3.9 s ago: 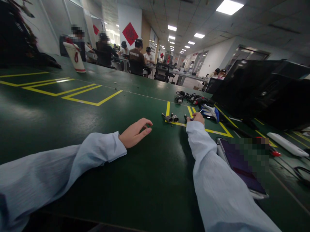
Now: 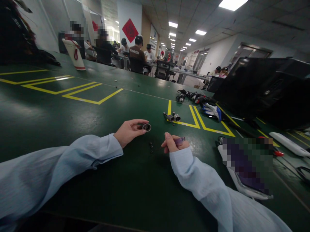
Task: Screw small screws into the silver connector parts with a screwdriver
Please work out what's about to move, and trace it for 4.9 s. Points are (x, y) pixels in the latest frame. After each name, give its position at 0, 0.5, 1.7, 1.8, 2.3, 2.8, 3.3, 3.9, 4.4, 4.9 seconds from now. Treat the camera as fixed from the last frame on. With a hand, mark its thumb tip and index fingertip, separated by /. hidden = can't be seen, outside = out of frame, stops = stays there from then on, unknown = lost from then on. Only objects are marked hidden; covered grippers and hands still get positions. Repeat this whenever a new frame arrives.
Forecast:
purple-handled screwdriver: (176, 142) (172, 142) (158, 145) (158, 145) (157, 147) (157, 149) (157, 149) (156, 150) stops
right hand: (164, 132)/(162, 148) (161, 132)/(162, 150) (152, 142)/(148, 141) (152, 142)/(148, 141) (150, 143)/(147, 142) (151, 144)/(147, 144) (150, 144)/(146, 144) (150, 145)/(146, 145) stops

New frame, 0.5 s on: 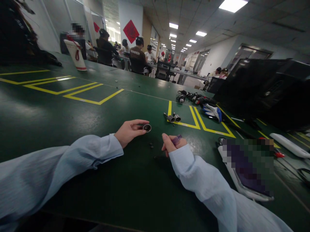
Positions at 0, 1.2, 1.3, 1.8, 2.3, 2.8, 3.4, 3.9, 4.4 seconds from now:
purple-handled screwdriver: (173, 142) (159, 146) (158, 146) (158, 148) (158, 149) (158, 149) (156, 150) stops
right hand: (162, 133)/(163, 150) (153, 142)/(149, 141) (152, 142)/(148, 142) (151, 144)/(148, 142) (151, 144)/(147, 144) (151, 144)/(147, 144) (151, 146)/(147, 145) stops

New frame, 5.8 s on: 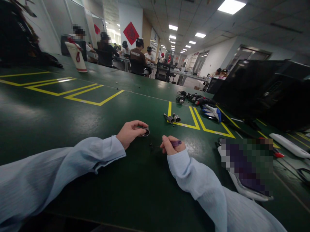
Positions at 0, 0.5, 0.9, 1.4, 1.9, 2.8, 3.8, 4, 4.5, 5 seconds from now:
purple-handled screwdriver: (172, 144) (173, 144) (173, 143) (173, 145) (172, 145) (158, 146) (158, 151) (157, 151) (157, 151) (161, 150)
right hand: (163, 135)/(162, 148) (164, 135)/(163, 146) (164, 135)/(164, 147) (161, 136)/(167, 149) (162, 134)/(165, 150) (151, 145)/(148, 145) (150, 147)/(147, 148) (149, 148)/(147, 149) (149, 147)/(147, 148) (153, 146)/(151, 150)

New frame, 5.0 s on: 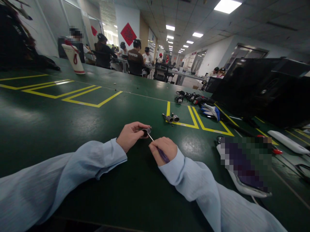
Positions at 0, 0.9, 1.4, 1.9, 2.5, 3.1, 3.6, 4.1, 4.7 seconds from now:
purple-handled screwdriver: (160, 150) (171, 146) (174, 145) (172, 145) (175, 142) (176, 142) (166, 139) (175, 142) (163, 150)
silver connector part: (146, 132) (145, 132) (149, 138) (149, 138) (153, 141) (152, 140) (149, 135) stops
left hand: (147, 133)/(149, 128) (146, 134)/(149, 128) (151, 138)/(152, 132) (150, 138)/(153, 132) (155, 143)/(157, 136) (153, 140)/(155, 133) (151, 137)/(152, 130) stops
right hand: (152, 147)/(150, 150) (159, 135)/(160, 151) (163, 134)/(164, 150) (160, 135)/(162, 150) (164, 132)/(166, 147) (163, 133)/(165, 148) (152, 138)/(162, 149) (166, 133)/(163, 145) (154, 144)/(154, 148)

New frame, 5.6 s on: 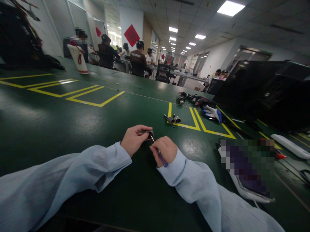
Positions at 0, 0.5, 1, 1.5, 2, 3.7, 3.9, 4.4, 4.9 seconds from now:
purple-handled screwdriver: (160, 155) (160, 155) (160, 155) (160, 156) (159, 153) (174, 135) (173, 139) (166, 146) (184, 133)
silver connector part: (150, 135) (150, 135) (149, 134) (149, 134) (124, 109) (163, 122) stops
silver connector part: (170, 120) (170, 120) (170, 120) (170, 120) (170, 120) (165, 128) (164, 133) (158, 144) (154, 140)
left hand: (152, 134)/(153, 130) (152, 134)/(153, 130) (153, 133)/(153, 129) (152, 133)/(152, 130) (127, 110)/(127, 107) (159, 128)/(158, 114) (155, 133)/(156, 114) (153, 151)/(161, 143) (150, 140)/(156, 140)
right hand: (153, 147)/(152, 151) (153, 146)/(152, 151) (153, 147)/(153, 151) (153, 147)/(152, 150) (151, 147)/(151, 148) (164, 133)/(169, 134) (161, 138)/(167, 139) (153, 149)/(161, 148) (175, 131)/(179, 132)

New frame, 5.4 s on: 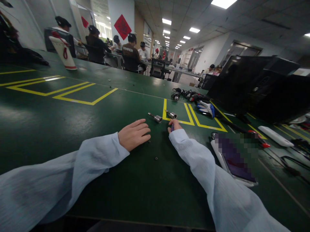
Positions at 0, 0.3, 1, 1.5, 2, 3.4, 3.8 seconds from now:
purple-handled screwdriver: (172, 126) (168, 131) (158, 149) (169, 138) (169, 137) (157, 149) (167, 146)
left hand: (146, 135)/(149, 138) (139, 130)/(146, 130) (145, 135)/(148, 127) (145, 137)/(146, 127) (145, 137)/(147, 127) (146, 134)/(147, 129) (146, 134)/(147, 129)
right hand: (169, 129)/(169, 125) (165, 132)/(164, 129) (152, 146)/(148, 144) (160, 134)/(157, 140) (159, 135)/(158, 144) (151, 146)/(146, 144) (156, 143)/(153, 146)

